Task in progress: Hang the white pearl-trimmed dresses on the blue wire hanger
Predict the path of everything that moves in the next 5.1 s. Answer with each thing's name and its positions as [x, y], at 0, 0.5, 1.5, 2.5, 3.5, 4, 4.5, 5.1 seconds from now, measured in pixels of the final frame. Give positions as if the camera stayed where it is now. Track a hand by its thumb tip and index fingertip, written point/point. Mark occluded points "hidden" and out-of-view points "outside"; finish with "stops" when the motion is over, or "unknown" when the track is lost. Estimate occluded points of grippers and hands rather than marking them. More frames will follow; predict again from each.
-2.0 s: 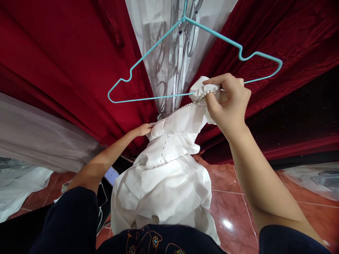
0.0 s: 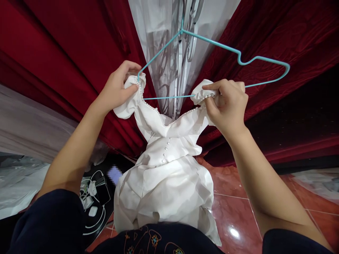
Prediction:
light blue wire hanger: [189, 66] [187, 65] [184, 65] [179, 65] stops
right hand: [204, 96]/[203, 94] [203, 94]/[203, 92] [204, 100]/[204, 101] [240, 46]/[237, 41] [182, 103]/[176, 99] [184, 102]/[179, 99] [184, 102]/[178, 99] [192, 99]/[186, 94]

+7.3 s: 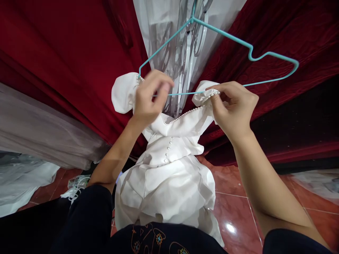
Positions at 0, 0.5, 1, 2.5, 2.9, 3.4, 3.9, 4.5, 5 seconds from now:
light blue wire hanger: [195, 61] [190, 60] [185, 60] [187, 60] [190, 61] [192, 61] [190, 60] [188, 61] [185, 58]
left hand: [166, 84]/[176, 87] [168, 99]/[187, 95] [166, 100]/[184, 98] [160, 100]/[169, 95] [132, 81]/[132, 73] [111, 95]/[115, 91] unknown
right hand: [213, 93]/[206, 95] [281, 85]/[291, 83] [271, 80]/[284, 76] [189, 104]/[182, 96] [194, 102]/[184, 95] [192, 99]/[187, 97] [196, 98]/[187, 98] [192, 103]/[184, 98] [225, 86]/[243, 53]

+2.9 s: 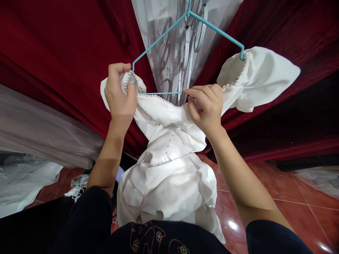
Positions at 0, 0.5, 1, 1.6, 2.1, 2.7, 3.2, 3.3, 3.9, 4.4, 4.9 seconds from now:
light blue wire hanger: [189, 56] [191, 56] [189, 56] [186, 56] [183, 54] [179, 55] [186, 56] [187, 56] [195, 57] [193, 56] [193, 56]
left hand: [130, 79]/[129, 70] [109, 94]/[114, 90] unknown
right hand: [194, 99]/[183, 92] [192, 95]/[186, 94] [196, 95]/[187, 95] [191, 100]/[183, 95] [225, 81]/[244, 46] [241, 93]/[239, 90] [215, 89]/[205, 88] [215, 88]/[206, 83] [218, 91]/[213, 89] [216, 92]/[210, 90] [214, 93]/[209, 91]

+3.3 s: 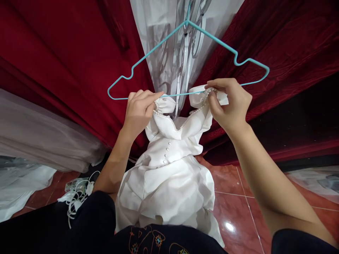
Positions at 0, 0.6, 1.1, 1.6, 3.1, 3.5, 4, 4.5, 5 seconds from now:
light blue wire hanger: [185, 62] [194, 63] [192, 62] [191, 62] [189, 59] [186, 59] [185, 59] [183, 61] [181, 61]
left hand: [151, 102]/[164, 95] [116, 109]/[120, 102] [102, 78]/[109, 71] [128, 51]/[125, 28] [169, 100]/[187, 95] [167, 101]/[186, 96] [166, 102]/[184, 99] [165, 102]/[184, 98] [164, 102]/[181, 98]
right hand: [213, 93]/[204, 88] [216, 96]/[211, 94] [214, 97]/[208, 95] [212, 98]/[207, 96] [211, 99]/[208, 98] [266, 94]/[273, 96] [288, 63]/[300, 64] unknown

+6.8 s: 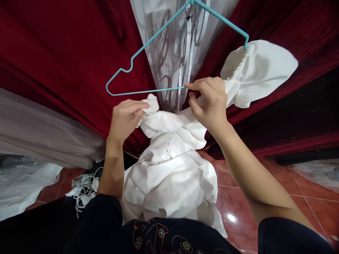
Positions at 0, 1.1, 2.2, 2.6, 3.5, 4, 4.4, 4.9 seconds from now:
light blue wire hanger: [190, 49] [184, 49] [198, 49] [202, 48] [200, 49] [198, 48] [198, 48] [186, 48]
left hand: [141, 110]/[150, 109] [149, 92]/[159, 91] [106, 93]/[107, 90] [112, 72]/[115, 58] [104, 81]/[110, 63] [133, 40]/[132, 31] [175, 84]/[188, 84] [172, 92]/[187, 93]
right hand: [191, 96]/[183, 91] [287, 37]/[279, 43] [216, 89]/[206, 84] [218, 92]/[207, 87] [215, 90]/[205, 88] [211, 88]/[204, 88] [211, 87]/[203, 87] [285, 75]/[296, 82]

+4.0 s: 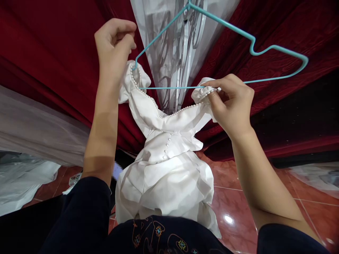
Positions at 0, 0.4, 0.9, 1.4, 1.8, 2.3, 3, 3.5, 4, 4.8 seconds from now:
light blue wire hanger: [195, 51] [195, 51] [184, 51] [179, 53] [178, 52] [182, 53] [188, 51] [189, 52] [180, 53] [184, 50]
left hand: [133, 41]/[131, 32] [173, 86]/[186, 86] [169, 93]/[184, 94] [164, 94]/[179, 96] [166, 95]/[179, 97] [168, 94]/[181, 96] [147, 82]/[147, 67] [103, 63]/[111, 67] [130, 110]/[135, 114] [146, 96]/[157, 93]
right hand: [208, 91]/[201, 90] [207, 90]/[200, 89] [280, 79]/[290, 87] [266, 28]/[263, 37] [232, 70]/[250, 66] [235, 66]/[239, 62] [191, 96]/[185, 90] [191, 99]/[186, 98] [187, 104]/[183, 99] [230, 72]/[247, 47]

